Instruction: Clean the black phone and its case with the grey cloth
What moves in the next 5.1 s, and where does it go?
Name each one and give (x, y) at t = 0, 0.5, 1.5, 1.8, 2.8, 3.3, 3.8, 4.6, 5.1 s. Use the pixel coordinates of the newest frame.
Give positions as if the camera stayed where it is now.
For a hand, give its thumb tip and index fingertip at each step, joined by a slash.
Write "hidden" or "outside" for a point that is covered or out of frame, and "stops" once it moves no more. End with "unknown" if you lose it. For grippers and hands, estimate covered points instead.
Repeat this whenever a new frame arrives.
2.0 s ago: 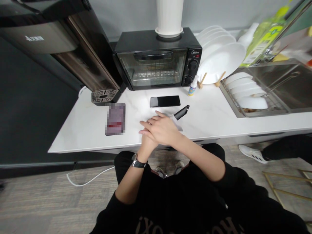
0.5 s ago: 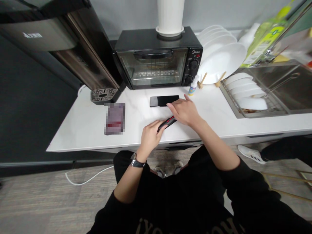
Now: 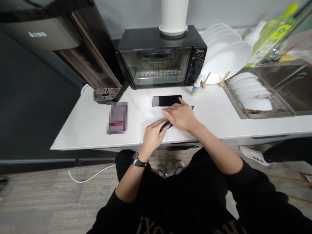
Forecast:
translucent phone case with black rim: (169, 124) (185, 113) (173, 120) (166, 126) (172, 122) (186, 110) (179, 115) (164, 123) (165, 136)
grey cloth: hidden hidden hidden hidden hidden hidden (177, 117) (202, 113) (177, 120)
right hand: (163, 112)/(164, 113) (149, 127)/(156, 123) (172, 105)/(176, 110) (159, 116)/(164, 120) (160, 113)/(163, 107) (152, 126)/(153, 113) (142, 137)/(147, 122) (223, 97)/(202, 106) (181, 109)/(176, 97)

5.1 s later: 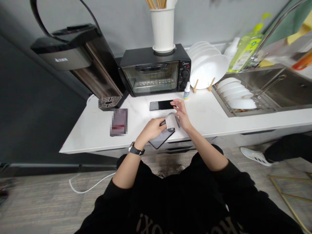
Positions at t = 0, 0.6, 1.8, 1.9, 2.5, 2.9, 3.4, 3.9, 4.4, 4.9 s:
translucent phone case with black rim: (161, 136) (167, 121) (159, 118) (160, 118) (158, 115) (159, 117) (159, 118) (159, 117) (163, 117) (162, 119)
grey cloth: (172, 121) (176, 106) (176, 112) (176, 112) (174, 110) (173, 110) (175, 114) (175, 114) (176, 110) (173, 111)
left hand: (168, 125)/(169, 126) (167, 124)/(168, 118) (157, 124)/(158, 120) (157, 124)/(158, 120) (154, 122)/(154, 118) (156, 123)/(155, 119) (155, 122)/(155, 119) (155, 122)/(155, 118) (162, 128)/(166, 123) (167, 133)/(162, 113)
right hand: (174, 111)/(170, 101) (177, 107)/(175, 111) (178, 111)/(177, 113) (179, 111)/(179, 114) (175, 110)/(174, 112) (176, 109)/(176, 115) (176, 109)/(177, 116) (176, 109)/(175, 114) (179, 109)/(177, 115) (168, 125)/(167, 116)

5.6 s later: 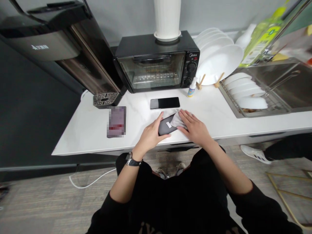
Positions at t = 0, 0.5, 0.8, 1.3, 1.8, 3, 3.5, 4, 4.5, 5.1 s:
translucent phone case with black rim: (170, 124) (182, 118) (180, 106) stops
black phone: (165, 103) (165, 103) (167, 103) (165, 108) (169, 120) (162, 123) (167, 123) (168, 120) (166, 122) (166, 122)
grey cloth: (177, 120) (196, 114) (190, 119) (192, 119) (194, 117) (173, 115) (178, 112) (183, 112) (180, 116) (178, 118)
left hand: (168, 135)/(164, 114) (166, 116)/(164, 116) (164, 111)/(164, 101) (160, 113)/(159, 111) (169, 132)/(160, 117) (165, 132)/(156, 114) stops
right hand: (176, 129)/(174, 115) (200, 114)/(195, 113) (195, 123)/(186, 117) (193, 122)/(185, 114) (197, 118)/(190, 113) (160, 131)/(160, 116) (167, 125)/(169, 112) (174, 122)/(176, 110) (172, 130)/(169, 117) (171, 130)/(169, 117)

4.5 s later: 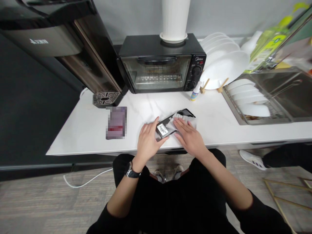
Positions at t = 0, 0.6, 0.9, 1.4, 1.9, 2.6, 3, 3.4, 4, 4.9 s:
black phone: (169, 125) (168, 126) (173, 120) (167, 126) (170, 125) (166, 128) (170, 124) (171, 120) (171, 121) (170, 125)
grey cloth: (182, 120) (180, 122) (169, 125) (179, 118) (181, 118) (176, 120) (181, 122) (168, 129) (169, 129) (182, 122)
left hand: (167, 136)/(159, 117) (167, 137)/(159, 116) (164, 136)/(158, 117) (167, 136)/(159, 116) (168, 136)/(159, 115) (167, 135)/(159, 116) (168, 136)/(159, 116) (160, 135)/(158, 116) (161, 135)/(158, 116) (168, 136)/(163, 116)
right hand: (174, 135)/(171, 121) (173, 134)/(172, 120) (159, 141)/(159, 124) (168, 130)/(170, 115) (175, 127)/(178, 113) (165, 131)/(169, 115) (176, 131)/(177, 116) (157, 152)/(153, 133) (157, 151)/(155, 131) (178, 130)/(181, 115)

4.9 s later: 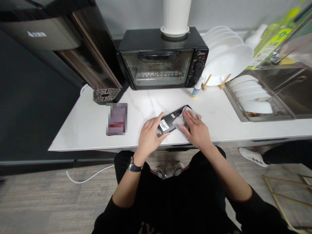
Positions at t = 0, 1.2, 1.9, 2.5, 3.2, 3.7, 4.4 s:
right hand: (178, 127)/(181, 111) (177, 134)/(176, 118) (178, 130)/(179, 115) (176, 133)/(176, 118) (177, 126)/(180, 112) (174, 134)/(175, 117) (179, 126)/(182, 111)

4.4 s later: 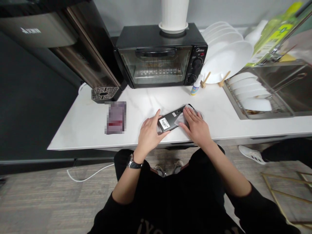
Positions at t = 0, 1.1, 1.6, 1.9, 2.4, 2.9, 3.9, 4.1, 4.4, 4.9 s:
grey cloth: (183, 117) (184, 122) (174, 126) (189, 115) (189, 116) (173, 124) (194, 114) (191, 114) (171, 121) (186, 113)
left hand: (169, 131)/(161, 109) (166, 131)/(161, 110) (162, 129)/(160, 110) (169, 132)/(161, 109) (169, 132)/(161, 110) (161, 130)/(159, 110) (169, 132)/(161, 110) (169, 132)/(161, 109) (161, 129)/(160, 110) (168, 131)/(161, 109)
right hand: (178, 124)/(181, 109) (172, 136)/(172, 118) (161, 145)/(159, 126) (177, 122)/(182, 107) (178, 124)/(176, 112) (158, 139)/(157, 123) (187, 118)/(185, 112) (176, 122)/(182, 111) (158, 140)/(154, 128) (167, 128)/(171, 112)

